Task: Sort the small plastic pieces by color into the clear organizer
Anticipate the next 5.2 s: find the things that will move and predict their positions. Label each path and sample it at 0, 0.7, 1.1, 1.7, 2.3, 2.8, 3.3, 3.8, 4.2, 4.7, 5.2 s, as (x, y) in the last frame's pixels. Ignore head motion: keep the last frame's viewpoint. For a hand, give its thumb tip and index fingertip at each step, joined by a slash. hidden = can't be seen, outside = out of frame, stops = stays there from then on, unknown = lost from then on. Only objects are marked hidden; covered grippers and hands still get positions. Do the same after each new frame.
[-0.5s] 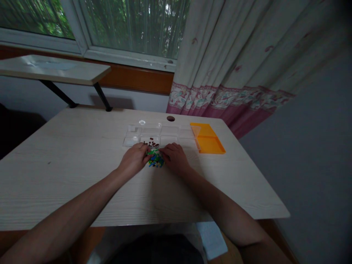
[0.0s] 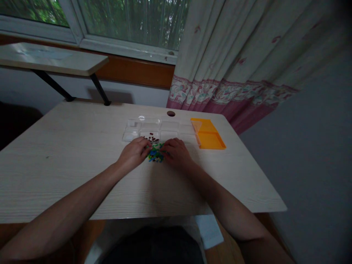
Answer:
small dark brown plastic piece: hidden hidden hidden (157, 147) (156, 146) (152, 143) (143, 137) hidden hidden hidden hidden
left hand: (151, 148)/(150, 148) (147, 143)/(151, 140) (148, 143)/(151, 141) (154, 147)/(157, 147) (157, 148)/(158, 148) (152, 144)/(153, 143) (142, 137)/(142, 136) stops
right hand: (161, 153)/(159, 151) (154, 158)/(153, 155) (153, 158)/(152, 156) (158, 150)/(156, 149) (161, 148)/(156, 146) (163, 148)/(157, 144) (164, 147)/(159, 145) (161, 157)/(160, 156) stops

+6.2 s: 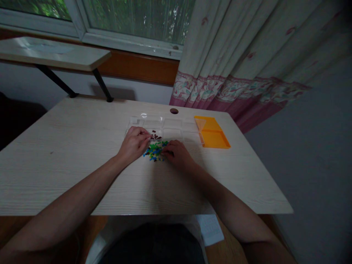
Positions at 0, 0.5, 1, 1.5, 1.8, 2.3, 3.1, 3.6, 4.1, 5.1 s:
small dark brown plastic piece: (162, 152) (162, 146) (161, 146) (153, 138) (150, 138) (151, 138) (149, 137) (145, 134) hidden hidden
small dark brown plastic piece: hidden hidden hidden hidden hidden hidden hidden (157, 151) (160, 147) (159, 144)
left hand: (149, 139)/(153, 137) (158, 151)/(162, 145) (158, 150)/(162, 146) (152, 141)/(152, 139) (150, 138)/(149, 137) (151, 138)/(149, 138) (148, 136)/(147, 136) (144, 133)/(143, 135) (154, 144)/(157, 142) (156, 149)/(162, 145)
right hand: (164, 153)/(162, 153) (162, 148)/(162, 149) (162, 147)/(161, 150) (159, 159)/(157, 157) (157, 161)/(155, 159) (159, 157)/(158, 157) (158, 157)/(156, 156) (160, 154)/(157, 153) (161, 149)/(159, 149) (162, 148)/(158, 150)

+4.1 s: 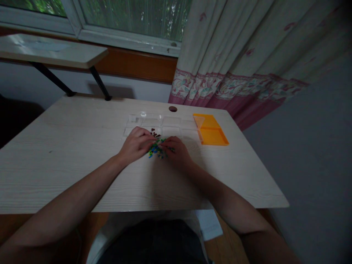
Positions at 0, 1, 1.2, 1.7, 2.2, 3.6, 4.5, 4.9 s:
small dark brown plastic piece: (159, 144) (158, 142) (156, 138) (147, 133) (148, 134) (148, 133) (149, 134) hidden
left hand: (153, 142)/(156, 140) (155, 146)/(161, 143) (152, 142)/(157, 139) (146, 133)/(146, 134) (147, 134)/(146, 135) (147, 134)/(147, 133) (147, 134)/(148, 133) (144, 133)/(146, 130)
right hand: (160, 146)/(158, 146) (161, 146)/(157, 147) (162, 146)/(158, 146) (157, 154)/(154, 152) (155, 154)/(152, 151) (156, 154)/(154, 151) (157, 154)/(155, 151) (158, 149)/(156, 148)

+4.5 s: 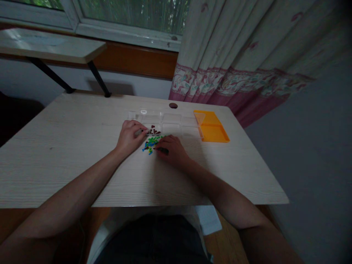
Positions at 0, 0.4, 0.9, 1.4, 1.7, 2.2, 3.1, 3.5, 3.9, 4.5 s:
small dark brown plastic piece: (155, 148) (157, 144) (159, 142) (159, 139) (159, 140) (157, 139) (150, 131) (149, 131) (149, 131) hidden
left hand: (147, 131)/(148, 130) (144, 130)/(146, 127) (148, 134)/(153, 130) (156, 144)/(160, 138) (156, 143)/(159, 139) (156, 144)/(157, 141) (149, 132)/(149, 132) stops
right hand: (157, 151)/(155, 148) (158, 146)/(156, 145) (160, 143)/(158, 142) (159, 142)/(159, 143) (159, 142)/(159, 143) (159, 142)/(159, 143) (169, 138)/(165, 136) (163, 145)/(160, 144) (161, 146)/(158, 144) (161, 146)/(157, 144)

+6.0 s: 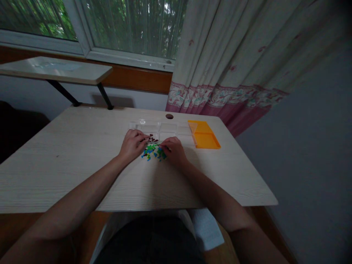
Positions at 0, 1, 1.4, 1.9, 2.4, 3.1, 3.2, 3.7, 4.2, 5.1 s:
left hand: (148, 140)/(150, 137) (147, 138)/(147, 139) (145, 137)/(145, 138) (146, 137)/(145, 138) (145, 138)/(145, 138) (144, 137)/(145, 136) (144, 137)/(145, 136) (152, 146)/(156, 141) (155, 148)/(160, 143) (153, 148)/(159, 145)
right hand: (161, 147)/(159, 146) (164, 145)/(161, 144) (157, 152)/(154, 150) (154, 153)/(154, 151) (154, 152)/(153, 152) (157, 149)/(156, 148) stops

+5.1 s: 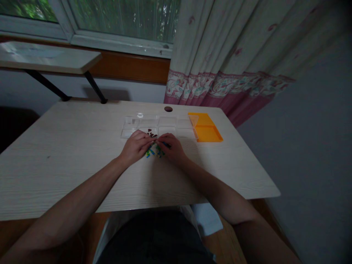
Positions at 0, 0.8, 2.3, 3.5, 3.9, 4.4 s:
small dark brown plastic piece: (156, 140) (144, 133) (139, 132) hidden hidden hidden
small dark brown plastic piece: hidden hidden hidden (167, 145) (161, 144) (158, 145)
left hand: (152, 144)/(158, 140) (144, 134)/(146, 133) (140, 132)/(140, 132) (150, 142)/(152, 141) (152, 145)/(155, 143) (154, 149)/(159, 144)
right hand: (158, 143)/(155, 143) (171, 137)/(171, 139) (170, 145)/(171, 146) (169, 144)/(168, 145) (162, 145)/(161, 145) (160, 147)/(158, 147)

